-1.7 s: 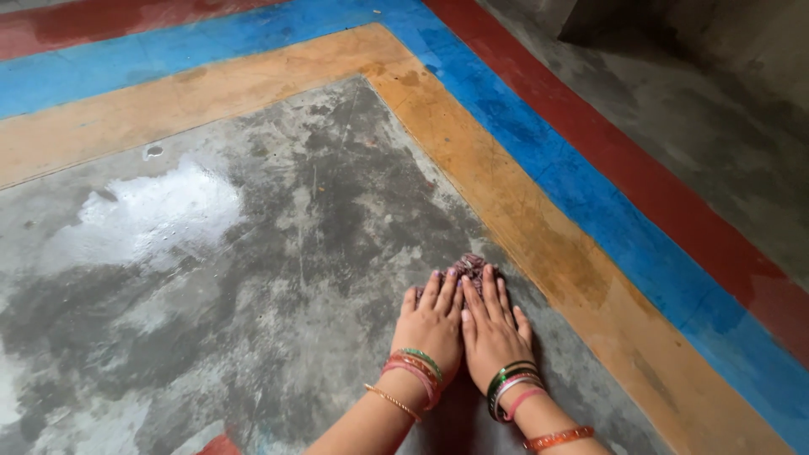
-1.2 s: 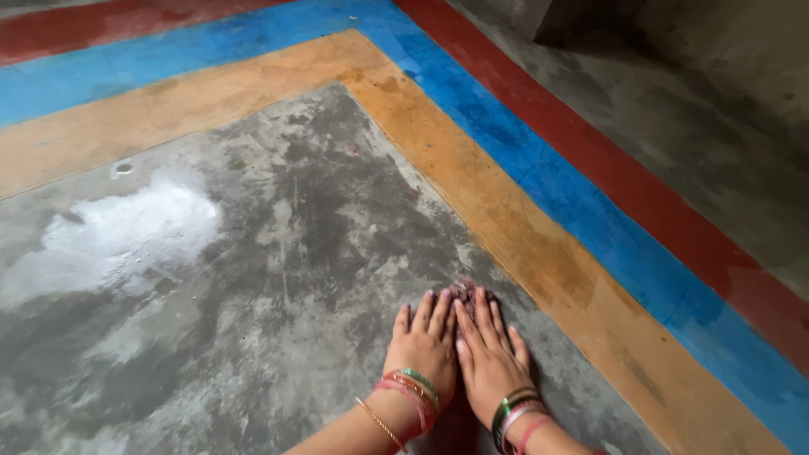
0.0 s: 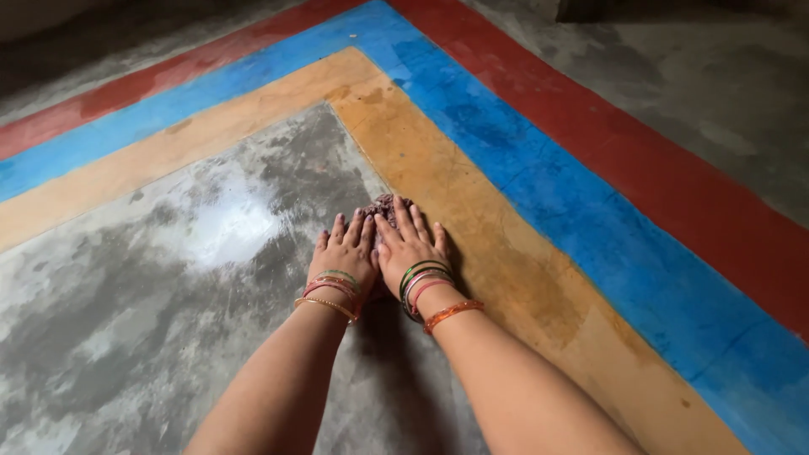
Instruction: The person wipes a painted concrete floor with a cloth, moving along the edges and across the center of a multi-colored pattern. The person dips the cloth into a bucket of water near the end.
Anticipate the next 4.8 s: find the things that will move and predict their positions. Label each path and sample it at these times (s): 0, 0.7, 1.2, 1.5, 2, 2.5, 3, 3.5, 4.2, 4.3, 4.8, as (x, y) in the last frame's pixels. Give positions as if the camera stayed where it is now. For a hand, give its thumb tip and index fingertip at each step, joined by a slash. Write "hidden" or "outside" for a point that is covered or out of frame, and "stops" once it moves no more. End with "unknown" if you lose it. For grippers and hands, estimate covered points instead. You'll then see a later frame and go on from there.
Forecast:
maroon patterned cloth: (380, 217) (400, 303) (450, 361) (440, 340) (410, 285) (422, 323) (432, 407) outside outside (323, 443) (280, 397)
left hand: (376, 250)/(370, 217) (404, 350)/(392, 302) (458, 425)/(436, 370) (452, 395)/(429, 345) (417, 327)/(399, 288) (430, 366)/(411, 323) outside/(419, 411) outside outside outside/(318, 452) (285, 448)/(274, 399)
right hand: (383, 248)/(380, 214) (415, 348)/(405, 298) (468, 427)/(450, 364) (460, 395)/(443, 342) (424, 328)/(408, 284) (442, 370)/(422, 319) outside/(434, 411) outside outside outside/(329, 441) (301, 440)/(289, 387)

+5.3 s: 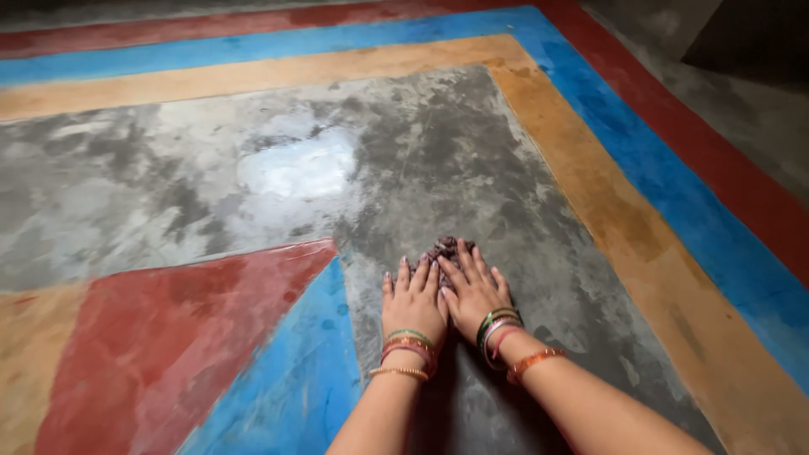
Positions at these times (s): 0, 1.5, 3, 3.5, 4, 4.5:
maroon patterned cloth: (441, 255) (381, 284) (331, 301) (323, 358) (302, 312) (277, 238)
left hand: (442, 292)/(434, 261) (387, 322)/(372, 290) (335, 339)/(320, 307) (338, 403)/(315, 365) (313, 353)/(292, 318) (278, 271)/(268, 240)
right hand: (447, 292)/(443, 257) (389, 322)/(381, 287) (337, 341)/(329, 301) (337, 412)/(324, 363) (310, 360)/(301, 317) (282, 271)/(276, 237)

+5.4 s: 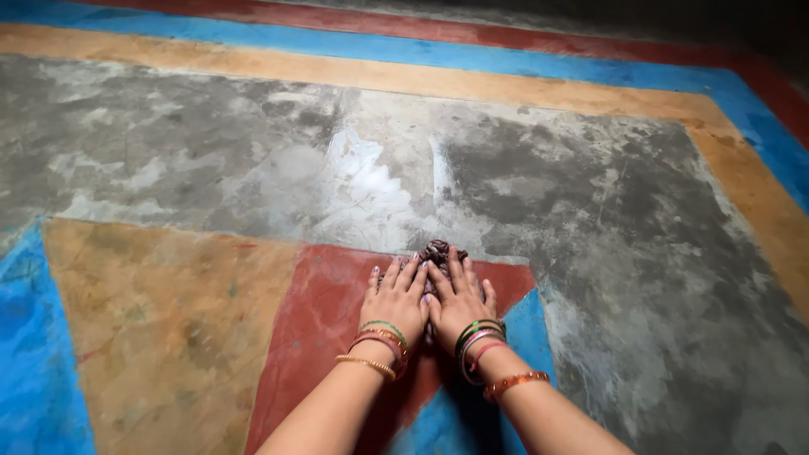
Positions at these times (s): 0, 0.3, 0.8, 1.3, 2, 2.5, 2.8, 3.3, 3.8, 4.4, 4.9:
maroon patterned cloth: (432, 259) (417, 313) (397, 383) (376, 308) (374, 270) (424, 389) (455, 415) (484, 409) (524, 310) (545, 328) (585, 448)
left hand: (425, 298)/(422, 265) (409, 360)/(405, 316) (379, 448)/(378, 392) (365, 355)/(363, 310) (362, 310)/(363, 274) (401, 438)/(411, 382) outside/(441, 413) outside/(468, 411) (512, 346)/(513, 306) (531, 367)/(533, 326) outside/(572, 439)
right hand: (430, 299)/(431, 263) (411, 362)/(414, 316) (385, 443)/(394, 388) (366, 355)/(372, 307) (364, 315)/(372, 272) (403, 451)/(420, 389) outside/(453, 419) outside/(482, 422) (518, 356)/(524, 310) (537, 379)/(546, 334) outside/(590, 451)

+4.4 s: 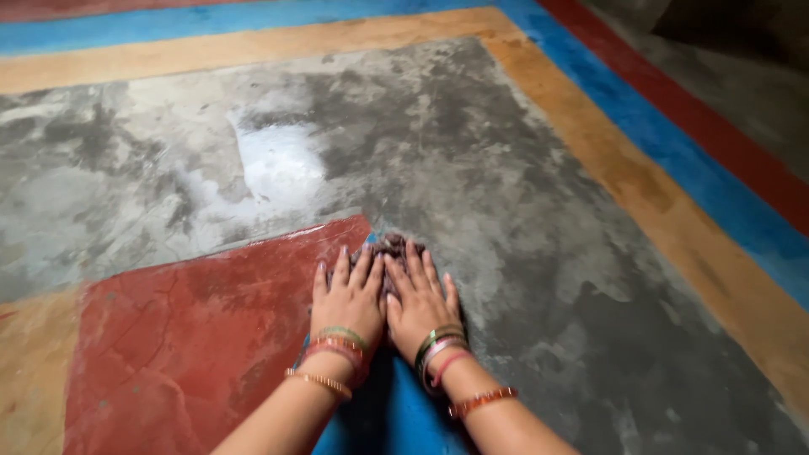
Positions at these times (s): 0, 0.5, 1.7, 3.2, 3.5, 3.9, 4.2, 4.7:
maroon patterned cloth: (388, 253) (447, 346) (522, 250) (613, 375) (629, 312) (626, 263) (621, 231) (625, 249)
left hand: (386, 294)/(379, 255) (442, 399)/(437, 344) (516, 290)/(513, 252) (610, 397)/(610, 375) (621, 354)/(617, 311) (625, 295)/(619, 260) (620, 260)/(614, 229) (622, 280)/(616, 249)
right hand: (392, 303)/(390, 257) (451, 407)/(449, 347) (526, 294)/(523, 254) (600, 416)/(607, 385) (631, 362)/(632, 317) (631, 304)/(627, 266) (626, 269)/(622, 234) (626, 290)/(625, 254)

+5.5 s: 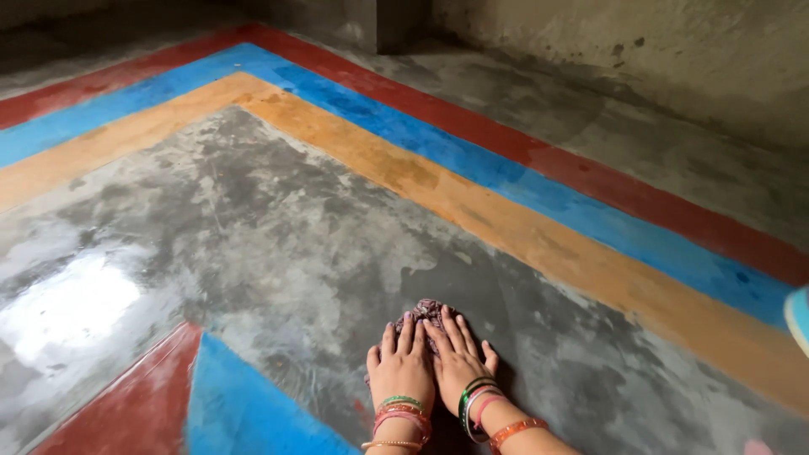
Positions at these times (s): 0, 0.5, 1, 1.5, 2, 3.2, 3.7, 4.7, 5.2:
maroon patterned cloth: (426, 317) (428, 349) (505, 342) (733, 284) outside (801, 321) (800, 336) outside (733, 315)
left hand: (424, 355)/(416, 324) (427, 386)/(420, 355) (500, 353)/(491, 336) (725, 254)/(688, 268) outside outside/(800, 295) outside/(807, 290) outside (807, 345)/(791, 340)
right hand: (439, 357)/(426, 323) (438, 389)/(427, 355) (545, 364)/(517, 338) (792, 277)/(751, 278) outside (776, 295)/(762, 300) (791, 344)/(778, 345) outside (763, 358)/(751, 355)

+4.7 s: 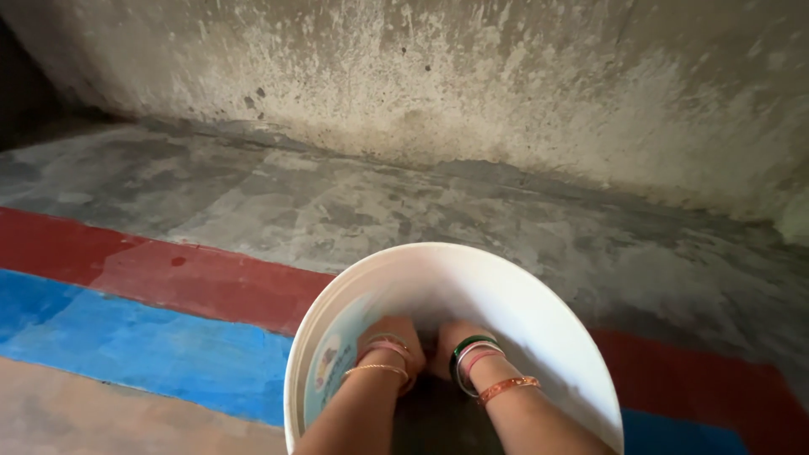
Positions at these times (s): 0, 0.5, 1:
maroon patterned cloth: (429, 349) (402, 372) (436, 351)
left hand: (408, 371)/(404, 355) (422, 422)/(420, 411) (425, 355)/(421, 355)
right hand: (433, 365)/(445, 354) (459, 408)/(458, 401) (452, 340)/(454, 341)

